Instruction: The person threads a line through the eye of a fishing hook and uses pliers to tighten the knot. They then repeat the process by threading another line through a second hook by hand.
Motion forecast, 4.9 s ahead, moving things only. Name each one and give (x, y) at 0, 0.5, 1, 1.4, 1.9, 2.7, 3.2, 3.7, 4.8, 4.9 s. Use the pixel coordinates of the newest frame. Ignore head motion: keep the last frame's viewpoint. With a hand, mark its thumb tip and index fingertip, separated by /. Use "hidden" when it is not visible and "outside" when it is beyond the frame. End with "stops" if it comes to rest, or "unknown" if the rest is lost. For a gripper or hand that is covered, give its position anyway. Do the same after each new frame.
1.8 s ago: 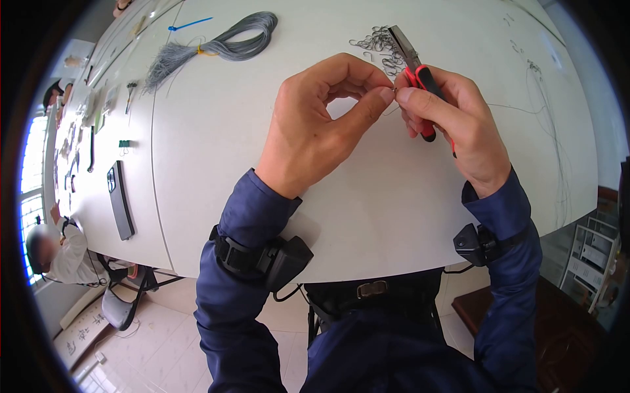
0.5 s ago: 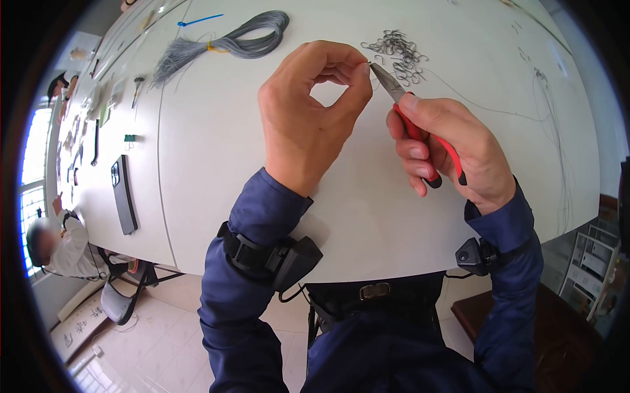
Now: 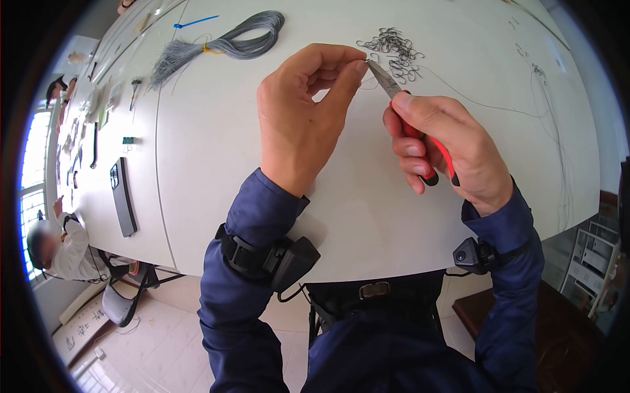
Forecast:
red-handled pliers: (402, 101) (400, 100) (399, 102) (397, 101) (393, 108) (397, 132) stops
small fishing hook: (367, 61) (361, 60) (364, 62) (358, 63) (354, 51) (398, 82) (399, 87) (397, 85) (405, 87) (405, 87)
thin gray fishing line: (487, 106) (484, 105) (483, 104) (485, 105) (484, 103) (528, 112) (521, 112) stops
left hand: (361, 67)/(355, 57) (355, 64)/(349, 57) (357, 67)/(351, 58) (353, 67)/(348, 64) (347, 57)/(345, 52) (382, 86)/(385, 76) (387, 93)/(387, 84) (385, 88)/(383, 77) (399, 93)/(395, 85) (398, 93)/(395, 83)
right hand: (400, 92)/(400, 142) (403, 94)/(389, 142) (404, 88)/(394, 141) (399, 92)/(396, 140) (402, 125)/(409, 143) (411, 87)/(410, 79) (411, 89)/(409, 83) (412, 87)/(408, 84) (417, 83)/(399, 86) (417, 82)/(400, 87)

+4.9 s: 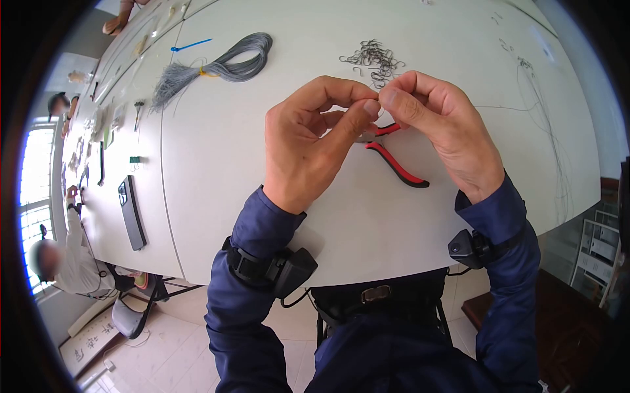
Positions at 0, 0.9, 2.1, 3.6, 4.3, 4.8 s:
thin gray fishing line: (494, 107) (495, 107) (449, 63) (562, 126) hidden hidden
left hand: (372, 106)/(370, 97) (370, 109)/(367, 96) (305, 72)/(312, 72) (318, 76)/(329, 58) (312, 75)/(322, 63) (217, 77)/(206, 60)
right hand: (387, 94)/(375, 99) (388, 99)/(378, 103) (599, 122)/(588, 143) unknown

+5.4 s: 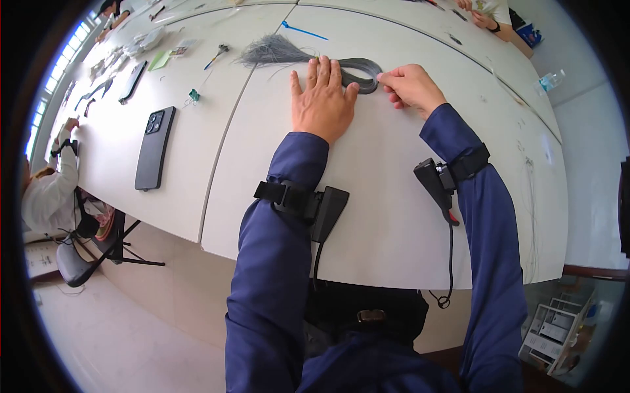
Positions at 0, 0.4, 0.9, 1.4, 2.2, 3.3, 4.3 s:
thin gray fishing line: (379, 78) (388, 74) (434, 65) (479, 115) (449, 172) (461, 147) hidden
left hand: (354, 85)/(332, 59) (352, 85)/(331, 60) (350, 86)/(331, 60) (432, 103)/(427, 116) (420, 115)/(417, 122) (406, 84)/(417, 88) (457, 156)/(452, 161)
right hand: (378, 76)/(383, 86) (394, 73)/(392, 81) (504, 62)/(498, 63) (512, 114)/(503, 110) (497, 207)/(511, 183) (488, 213)/(498, 202) (535, 196)/(534, 184)

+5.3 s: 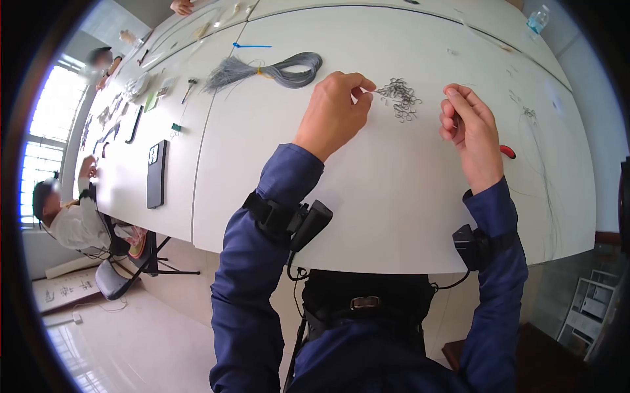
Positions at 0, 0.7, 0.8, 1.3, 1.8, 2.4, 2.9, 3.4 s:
thin gray fishing line: (461, 85) (426, 92) (412, 92) (419, 92) (520, 185) (520, 185) (519, 183) (525, 157)
small fishing hook: hidden (383, 91) (386, 92) (392, 107) (393, 112) (395, 115) (394, 119) hidden
left hand: (368, 96)/(372, 88) (378, 91)/(373, 93) (383, 98)/(381, 104) (391, 109)/(389, 110) (393, 113)/(390, 119) (390, 113)/(390, 118) (389, 116)/(389, 122) (371, 96)/(377, 105)
right hand: (452, 89)/(443, 93) (425, 94)/(420, 99) (415, 96)/(410, 102) (402, 102)/(399, 111) (401, 108)/(397, 116) (398, 121)/(399, 123) (397, 127)/(402, 127) (397, 133)/(400, 138)

